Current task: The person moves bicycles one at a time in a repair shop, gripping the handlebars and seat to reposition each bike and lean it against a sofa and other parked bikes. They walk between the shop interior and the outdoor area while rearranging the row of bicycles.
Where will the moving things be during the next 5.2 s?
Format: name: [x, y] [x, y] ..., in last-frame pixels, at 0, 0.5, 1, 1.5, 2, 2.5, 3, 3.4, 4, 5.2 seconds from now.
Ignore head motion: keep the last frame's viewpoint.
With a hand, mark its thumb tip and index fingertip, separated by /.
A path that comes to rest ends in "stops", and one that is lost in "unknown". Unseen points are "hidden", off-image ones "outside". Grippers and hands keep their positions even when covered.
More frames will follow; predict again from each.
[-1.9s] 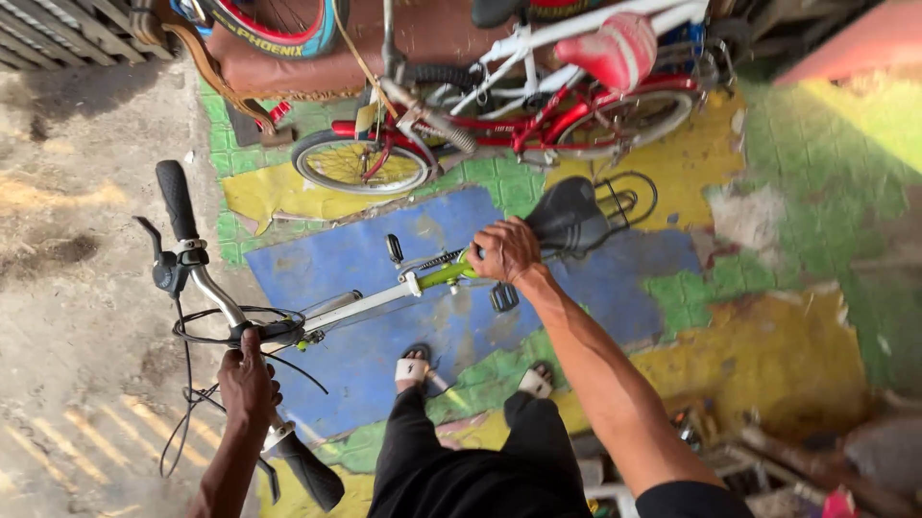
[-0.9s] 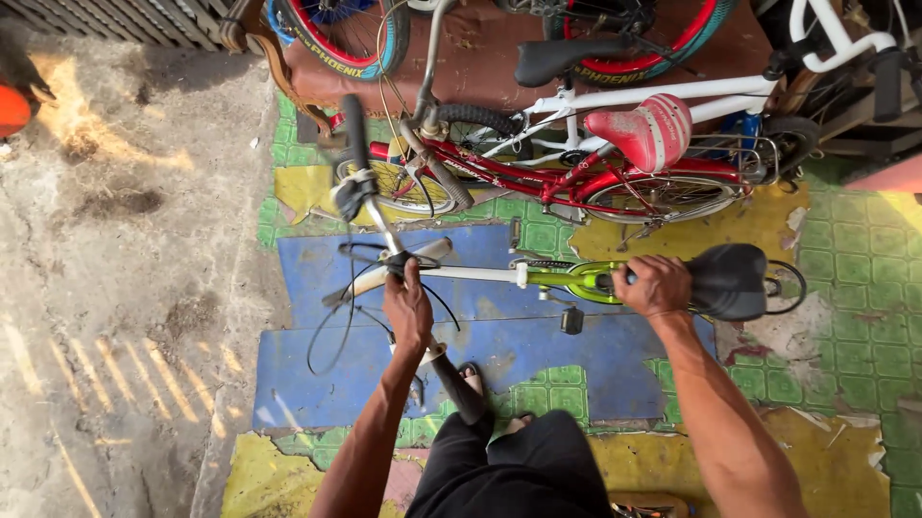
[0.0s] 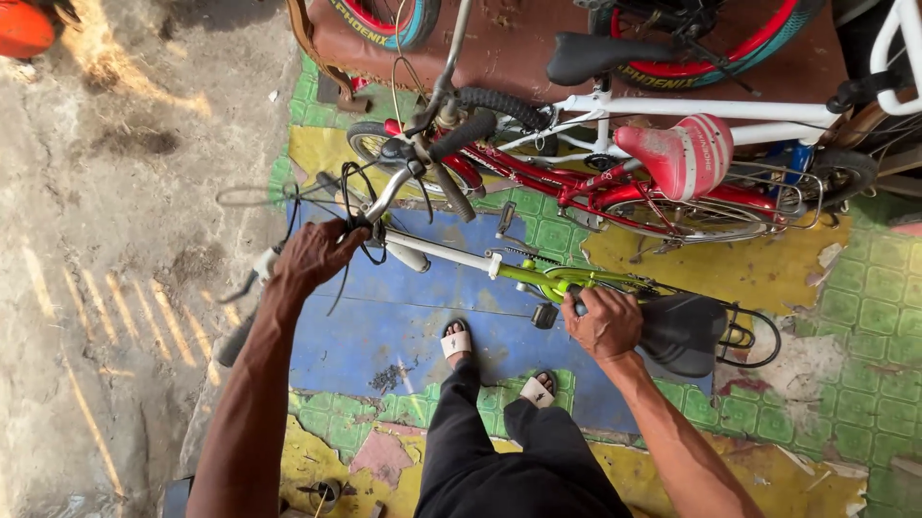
green and white folding bicycle: [510, 270] [474, 235] [481, 227] [494, 217] [486, 222] [486, 225] [485, 225] [475, 230] [440, 234] [431, 219]
left hand: [366, 231]/[351, 248] [336, 189]/[323, 207] [337, 176]/[328, 206] [339, 167]/[332, 197] [344, 169]/[337, 200] [346, 168]/[340, 195] [345, 169]/[338, 198] [335, 194]/[329, 219] [286, 209]/[283, 229] [294, 178]/[293, 203]
right hand: [570, 294]/[585, 303] [536, 265]/[550, 275] [547, 243]/[559, 255] [590, 235]/[604, 235] [613, 242]/[623, 249] [613, 240]/[622, 245] [614, 240]/[621, 248] [605, 257]/[612, 265] [554, 272]/[563, 277] [561, 244]/[568, 248]

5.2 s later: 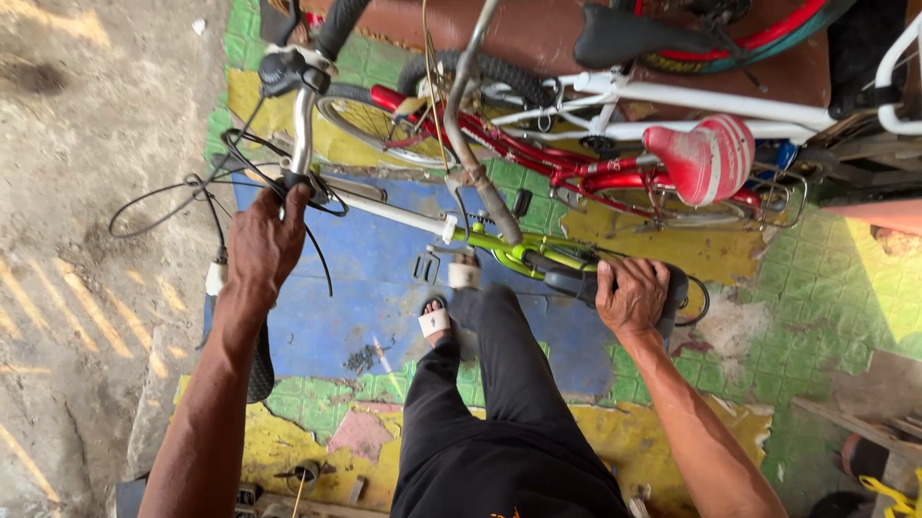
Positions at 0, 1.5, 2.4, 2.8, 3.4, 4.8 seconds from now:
green and white folding bicycle: [467, 235] [504, 151] [516, 131] stops
left hand: [302, 187]/[293, 211] [330, 87]/[320, 104] [346, 83]/[329, 98] [349, 65]/[333, 80] [338, 90]/[282, 58] [287, 86]/[277, 80]
right hand: [604, 262]/[605, 262] [667, 214]/[659, 225] [680, 204]/[678, 215] [678, 193]/[674, 208] [686, 191]/[679, 219] [685, 205]/[669, 222]

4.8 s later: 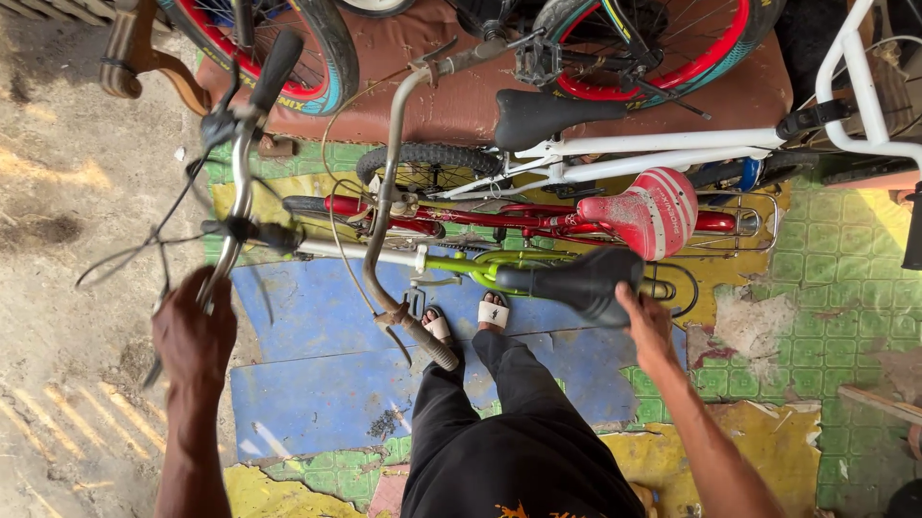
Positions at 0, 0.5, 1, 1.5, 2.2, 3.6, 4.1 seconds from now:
left hand: [219, 279]/[212, 271] [194, 348]/[184, 338] [193, 329]/[178, 323] [198, 315]/[179, 307] [210, 287]/[194, 280] [235, 301]/[190, 265] [257, 326]/[210, 291]
right hand: [624, 289]/[618, 297] [604, 338]/[604, 354] [607, 328]/[604, 340] [624, 305]/[615, 308] [643, 303]/[635, 310] [642, 282]/[652, 270] [649, 320]/[649, 307]

